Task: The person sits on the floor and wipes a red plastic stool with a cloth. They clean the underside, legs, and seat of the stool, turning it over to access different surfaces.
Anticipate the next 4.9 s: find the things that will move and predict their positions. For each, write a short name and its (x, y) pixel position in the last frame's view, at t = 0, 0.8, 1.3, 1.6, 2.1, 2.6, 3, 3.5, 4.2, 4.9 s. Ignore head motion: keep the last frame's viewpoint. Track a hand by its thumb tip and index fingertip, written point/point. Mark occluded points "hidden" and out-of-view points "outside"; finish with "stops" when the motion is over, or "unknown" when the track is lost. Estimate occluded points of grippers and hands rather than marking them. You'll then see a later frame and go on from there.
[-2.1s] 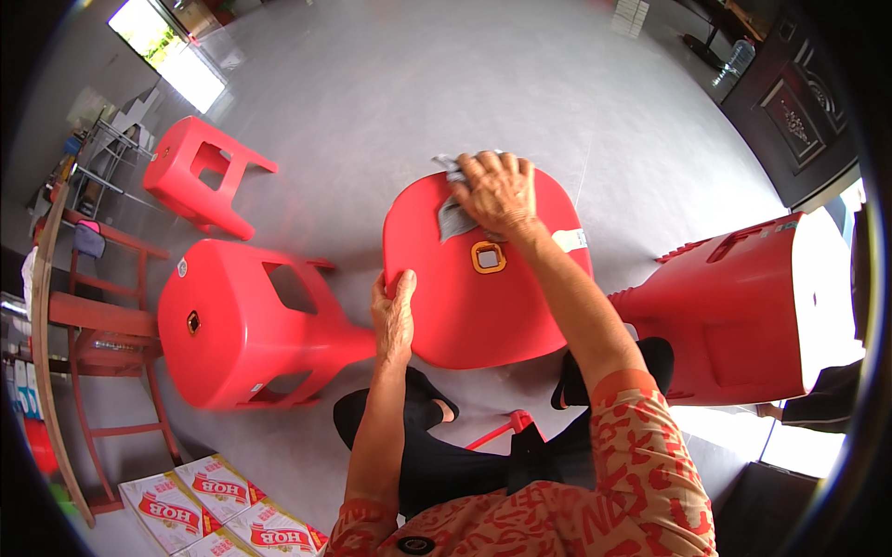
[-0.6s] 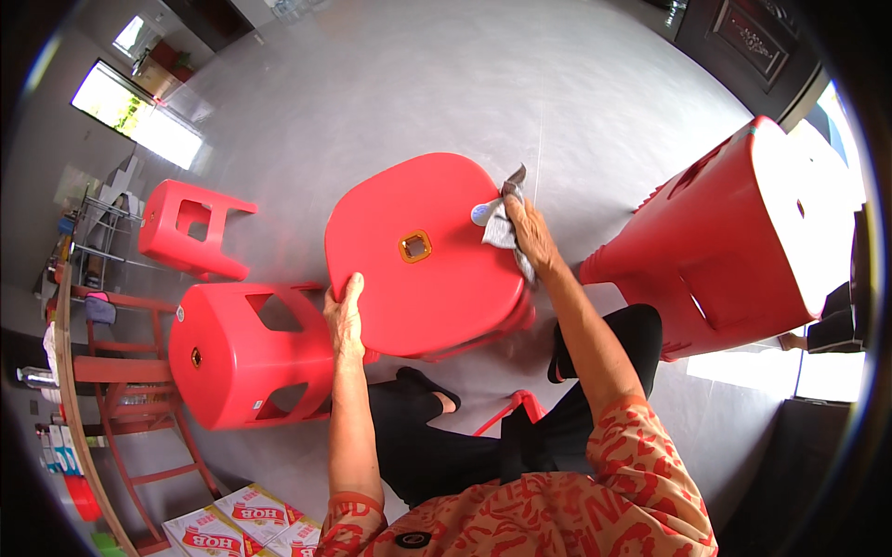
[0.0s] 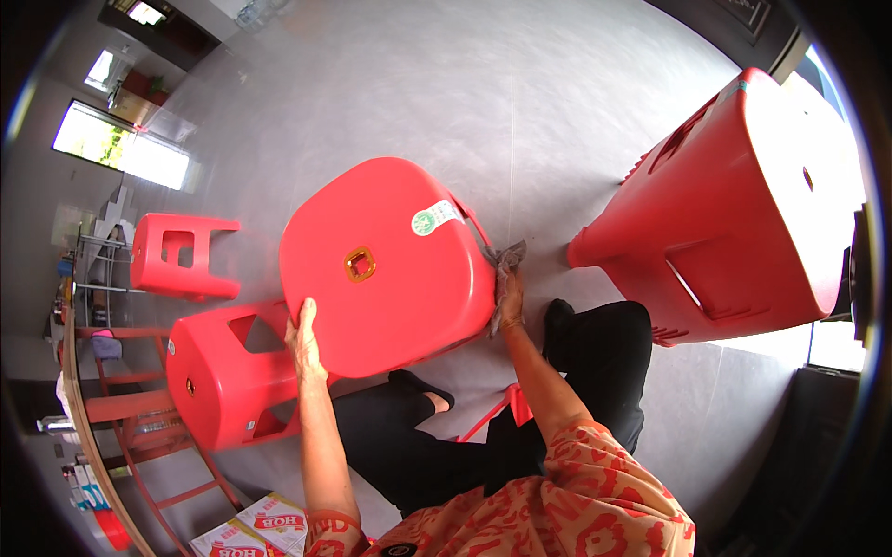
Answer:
red plastic stool: (387, 270) (381, 265) (402, 297) (392, 346) (392, 346) (418, 312) (418, 298) (408, 291) (410, 301) (392, 311)
grey cloth: (505, 278) (481, 240) (523, 268) (475, 221) (429, 215) (366, 252) (357, 252) (378, 324) (392, 340) (372, 262)
left hand: (309, 298)/(305, 297) (311, 296)/(308, 296) (335, 318)/(305, 304) (398, 271)/(358, 207) (381, 474)/(395, 456) (306, 302)/(325, 294) (301, 302)/(342, 293) (330, 301)/(330, 288) (328, 316)/(330, 304) (313, 305)/(339, 290)
right hand: (507, 266)/(502, 257) (466, 213)/(463, 218) (511, 257)/(515, 257) (451, 205)/(453, 171) (417, 220)/(408, 189) (336, 281)/(324, 245) (323, 264)/(312, 239) (364, 378)/(332, 332) (404, 167)/(429, 115) (329, 297)/(315, 271)

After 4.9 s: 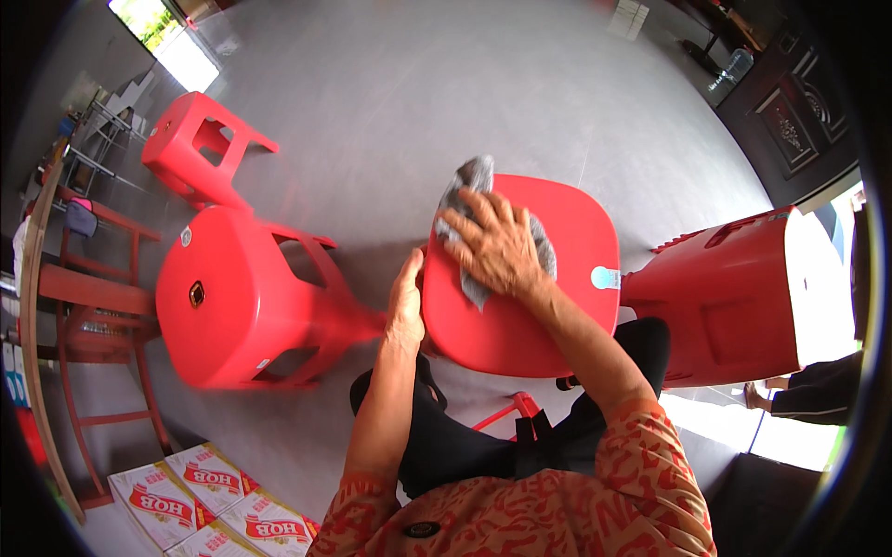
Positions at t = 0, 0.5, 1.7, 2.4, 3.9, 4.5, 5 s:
red plastic stool: (520, 278) (520, 274) (532, 279) (523, 280) (535, 281) (534, 295) (525, 310)
grey cloth: (485, 230) (456, 293) (607, 218) (560, 334) (572, 209) (593, 309) (568, 273)
left hand: (415, 247)/(439, 244) (374, 241)/(426, 241) (463, 254)/(460, 252) (524, 406)/(519, 342) (543, 409)/(539, 352) (538, 400)/(534, 341) (545, 398)/(541, 341)
right hand: (452, 244)/(447, 213) (422, 336)/(420, 312) (595, 196)/(604, 197) (558, 377)/(548, 343) (573, 201)/(570, 187) (593, 322)/(599, 285) (569, 296)/(564, 268)

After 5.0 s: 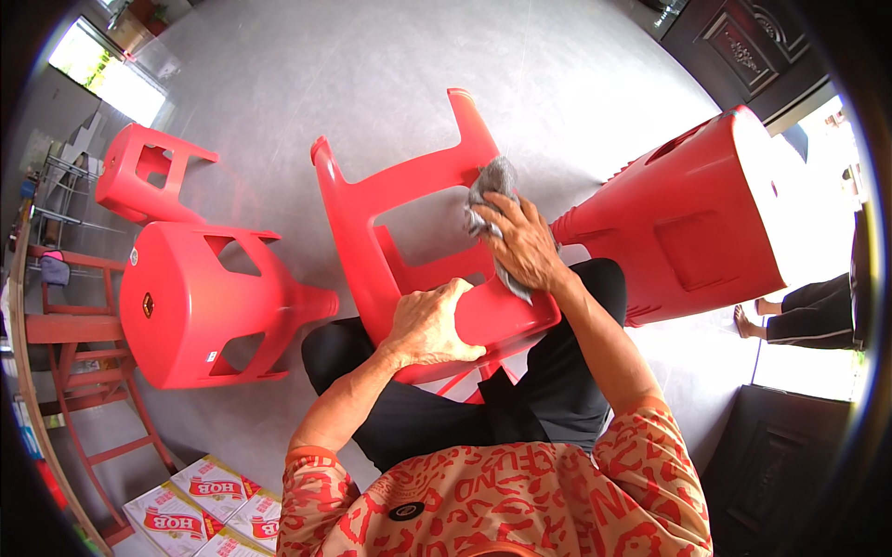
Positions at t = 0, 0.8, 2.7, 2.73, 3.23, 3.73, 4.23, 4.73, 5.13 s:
red plastic stool: (432, 258) (438, 257) (435, 250) (435, 250) (431, 256) (436, 259) (448, 276) (447, 255) (444, 243)
grey cloth: (495, 216) (502, 196) (477, 172) (482, 169) (499, 259) (520, 285) (539, 289) (531, 335) (457, 274)
left hand: (479, 349)/(464, 289) (477, 364)/(473, 314) (478, 365)/(472, 318) (477, 365)/(473, 318) (478, 361)/(464, 309) (479, 346)/(457, 273) (371, 288)/(410, 285) (397, 281)/(419, 293) (417, 290)/(433, 310)
right hand: (489, 238)/(479, 209) (495, 210)/(491, 180) (474, 187)/(465, 161) (479, 186)/(472, 160) (489, 296)/(484, 261) (469, 305)/(494, 289) (512, 285)/(532, 280) (492, 348)/(508, 332) (399, 281)/(399, 261)

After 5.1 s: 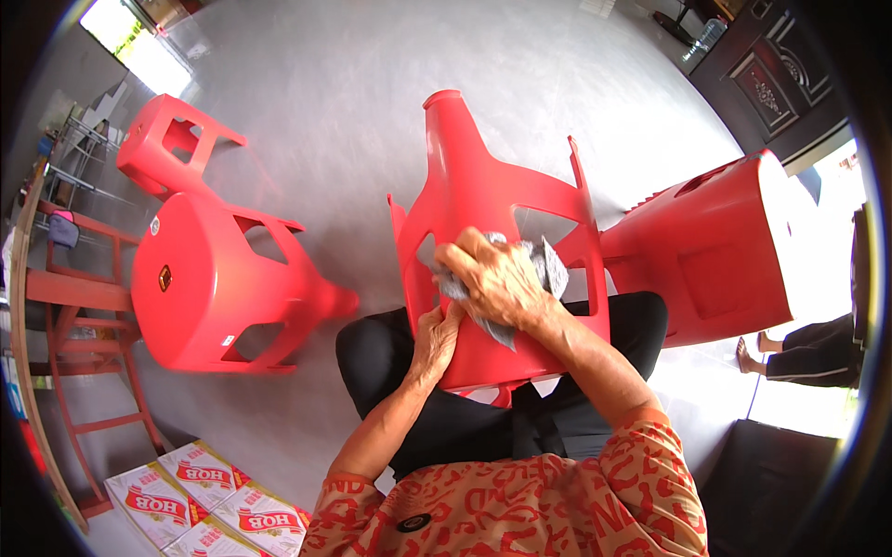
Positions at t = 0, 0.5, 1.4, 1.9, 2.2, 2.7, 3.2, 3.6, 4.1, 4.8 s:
grey cloth: (505, 281) (478, 275) (500, 239) (510, 313) (505, 311) (501, 299) (495, 244) (484, 181) (468, 201) (500, 255)
left hand: (458, 294)/(467, 316) (463, 299)/(471, 313) (463, 294)/(472, 325) (447, 294)/(470, 304) (464, 299)/(480, 307) (466, 305)/(478, 306) (471, 299)/(485, 304) (485, 303)/(489, 319) (485, 305)/(487, 316) (438, 294)/(477, 294)
right hand: (446, 282)/(450, 263) (463, 300)/(447, 268) (495, 237)/(485, 221) (479, 332)/(463, 292) (491, 329)/(481, 293) (484, 349)/(470, 286) (476, 276)/(460, 253) (456, 216)/(443, 199) (449, 241)/(437, 230) (483, 291)/(463, 271)

